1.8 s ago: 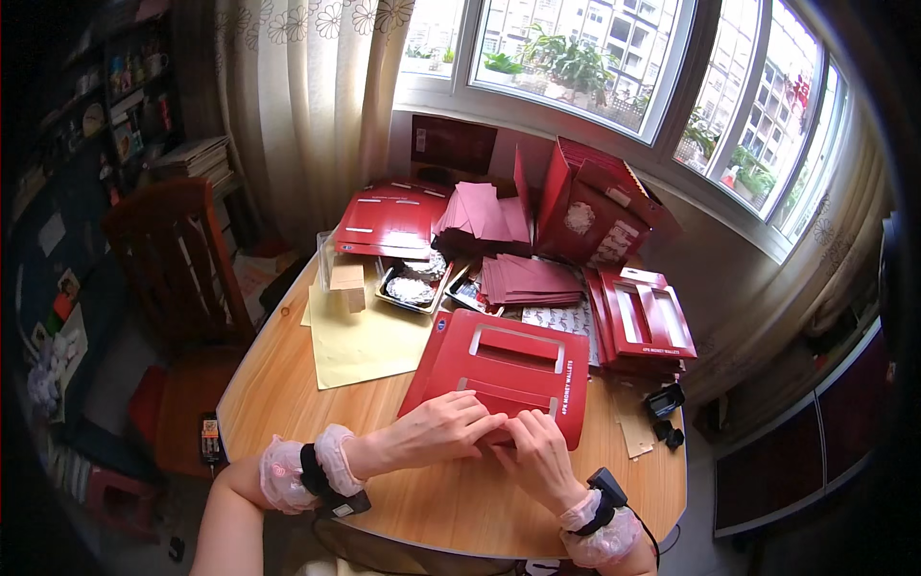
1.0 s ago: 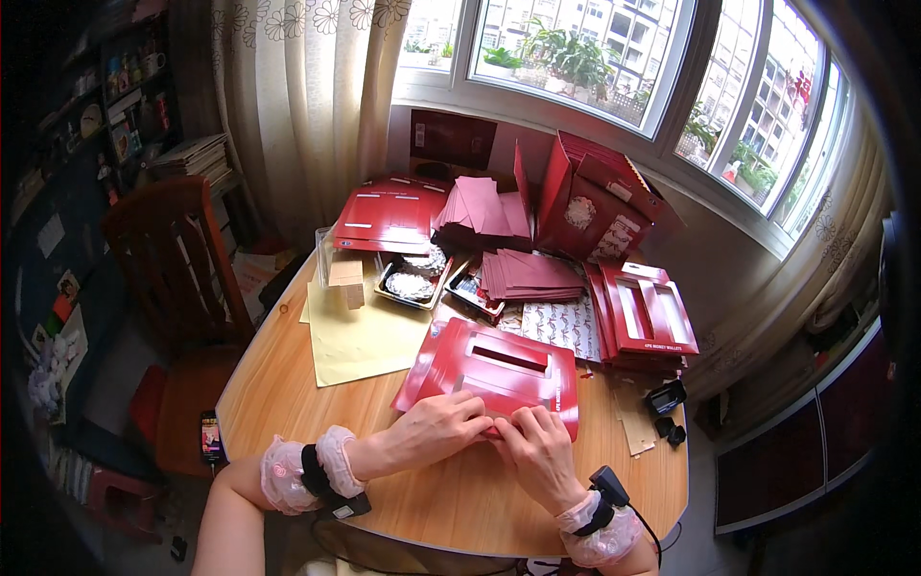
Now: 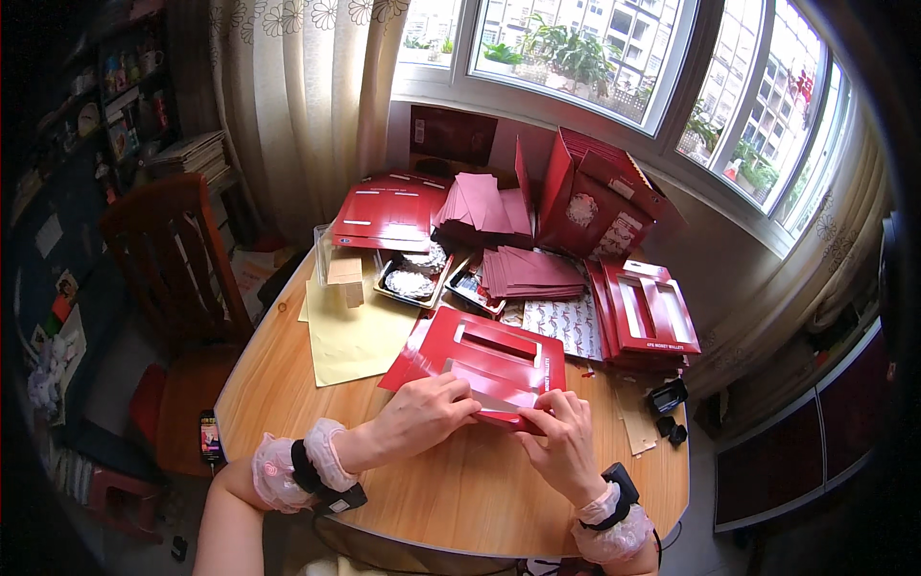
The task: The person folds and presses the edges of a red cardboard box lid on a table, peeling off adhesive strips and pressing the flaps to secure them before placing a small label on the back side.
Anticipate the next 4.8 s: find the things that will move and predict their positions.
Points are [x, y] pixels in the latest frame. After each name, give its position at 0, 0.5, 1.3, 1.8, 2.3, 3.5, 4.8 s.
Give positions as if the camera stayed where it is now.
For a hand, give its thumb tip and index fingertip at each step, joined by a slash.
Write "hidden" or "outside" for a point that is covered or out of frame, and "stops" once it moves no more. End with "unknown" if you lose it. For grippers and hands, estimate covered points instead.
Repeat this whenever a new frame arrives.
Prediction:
red cardboard box sleeve: [484, 367] [476, 376] [472, 376] [477, 376] [495, 377] [491, 384] [505, 392]
left hand: [472, 419]/[473, 406] [488, 446]/[495, 422] [485, 441]/[487, 427] [482, 429]/[476, 416] [479, 425]/[467, 408] [431, 355]/[412, 334] [464, 426]/[456, 360]
right hand: [518, 433]/[525, 410] [498, 452]/[508, 426] [499, 446]/[502, 432] [521, 434]/[520, 425] [518, 433]/[521, 423] [496, 441]/[507, 439] [482, 447]/[488, 428]

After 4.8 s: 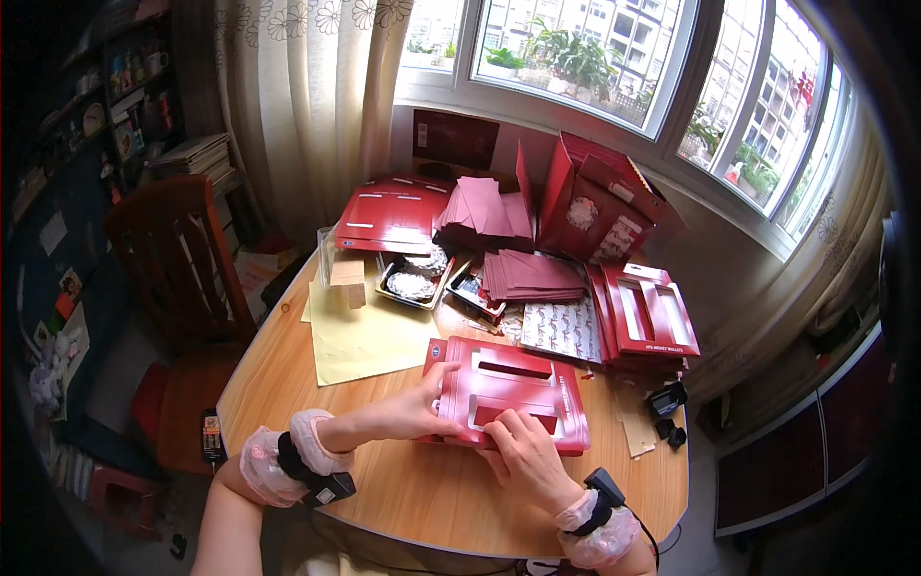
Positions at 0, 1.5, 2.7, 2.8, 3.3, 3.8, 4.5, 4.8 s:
red cardboard box sleeve: [507, 393] [501, 378] [481, 380] [477, 380] [484, 385] [505, 388] [521, 395] [509, 388]
left hand: [465, 426]/[458, 362] [467, 423]/[465, 406] [483, 430]/[480, 419] [483, 432]/[481, 422] [475, 434]/[478, 423] [473, 425]/[472, 416] [462, 413]/[472, 407] [454, 405]/[461, 400]
right hand: [483, 447]/[489, 428] [510, 432]/[514, 426] [517, 434]/[521, 425] [511, 437]/[517, 428] [515, 438]/[517, 429] [525, 434]/[525, 430] stops

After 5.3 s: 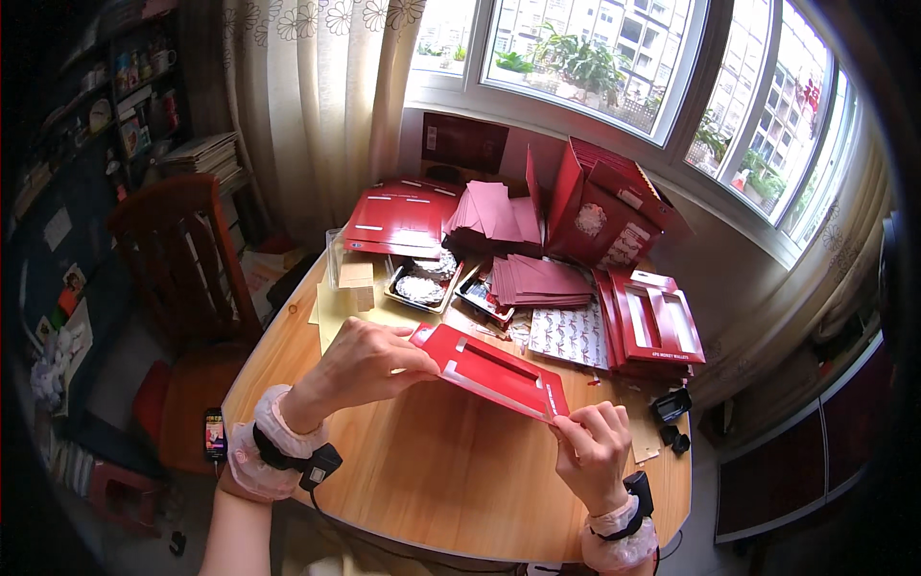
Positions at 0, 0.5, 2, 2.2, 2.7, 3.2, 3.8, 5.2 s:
red cardboard box sleeve: [492, 374] [481, 397] [431, 494] [453, 463] [532, 337] [507, 361] [499, 371] [518, 402]
left hand: [430, 370]/[431, 368] [405, 321]/[405, 326] [483, 459]/[516, 413] [480, 395]/[492, 363] [462, 360]/[459, 320] [448, 395]/[461, 383] [447, 379]/[463, 372] [466, 405]/[480, 415]
right hand: [558, 425]/[560, 419] [549, 445]/[547, 441] [504, 463]/[501, 431] [541, 428]/[543, 404] [604, 384]/[610, 376] [581, 395]/[584, 386] [562, 419]/[565, 395] [515, 442]/[500, 421]

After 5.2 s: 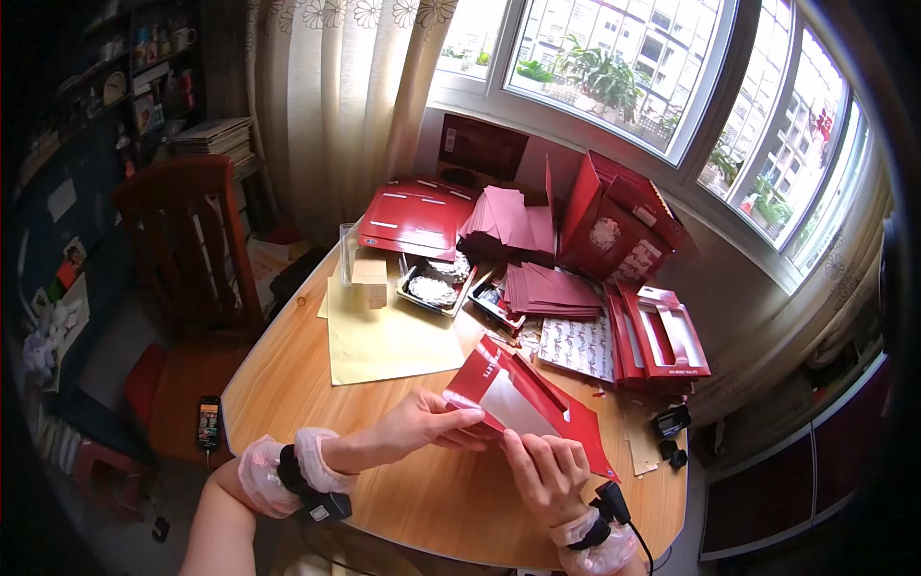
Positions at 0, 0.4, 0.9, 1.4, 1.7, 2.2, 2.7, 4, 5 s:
red cardboard box sleeve: [530, 409] [528, 409] [525, 411] [526, 403] [528, 411] [525, 401] [516, 396] [508, 426] [497, 422]
left hand: [479, 410]/[490, 420] [477, 412]/[489, 419] [482, 426]/[490, 417] [485, 453]/[491, 438] [488, 470]/[498, 452] [484, 456]/[492, 434] [475, 439]/[484, 414] [462, 486]/[481, 461] [457, 477]/[456, 461]
right hand: [524, 449]/[511, 427] [520, 452]/[509, 431] [514, 453]/[503, 432] [500, 465]/[513, 440] [497, 475]/[508, 461] [500, 472]/[509, 455] [512, 479]/[518, 462] [519, 499]/[506, 474] [522, 492]/[509, 470]

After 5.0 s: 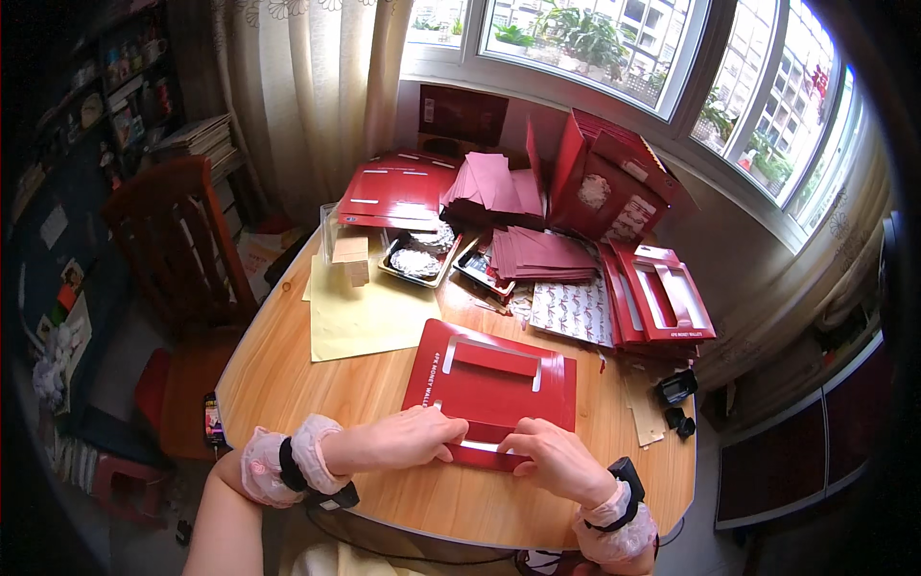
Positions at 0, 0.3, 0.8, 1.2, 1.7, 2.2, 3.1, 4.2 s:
right hand: [519, 467]/[505, 445] [520, 466]/[505, 442] [523, 460]/[503, 440] [497, 458]/[503, 442] [477, 458]/[492, 440] [456, 450]/[475, 438] [466, 453]/[488, 443] [552, 441]/[574, 435]

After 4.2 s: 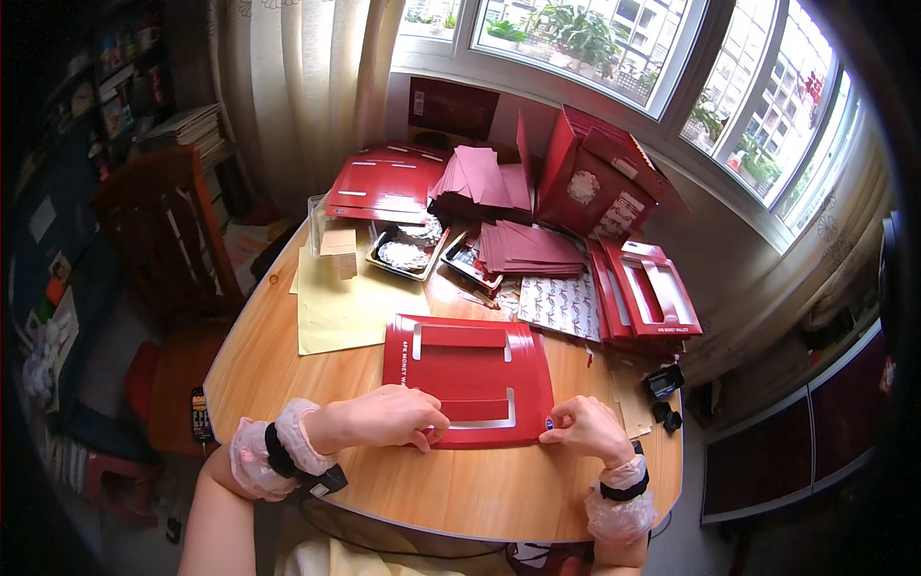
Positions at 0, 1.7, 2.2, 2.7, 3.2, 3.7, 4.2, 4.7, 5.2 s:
red cardboard box sleeve: [466, 379] [503, 373] [477, 380] [470, 384] [473, 390] [460, 401] [464, 404] [468, 417] [477, 447]
left hand: [428, 447]/[424, 435] [440, 339]/[416, 302] [419, 323]/[414, 290] [413, 321]/[413, 292] [413, 323]/[412, 308] [411, 315]/[411, 309] [415, 318]/[415, 316] [424, 332]/[427, 329] [447, 362]/[451, 359]
right hand: [541, 435]/[563, 429] [441, 397]/[469, 384] [556, 323]/[564, 302] [535, 331]/[554, 312] [532, 337]/[551, 321] [531, 341]/[549, 345] [534, 333]/[542, 349] [528, 341]/[543, 343] [464, 384]/[472, 348]

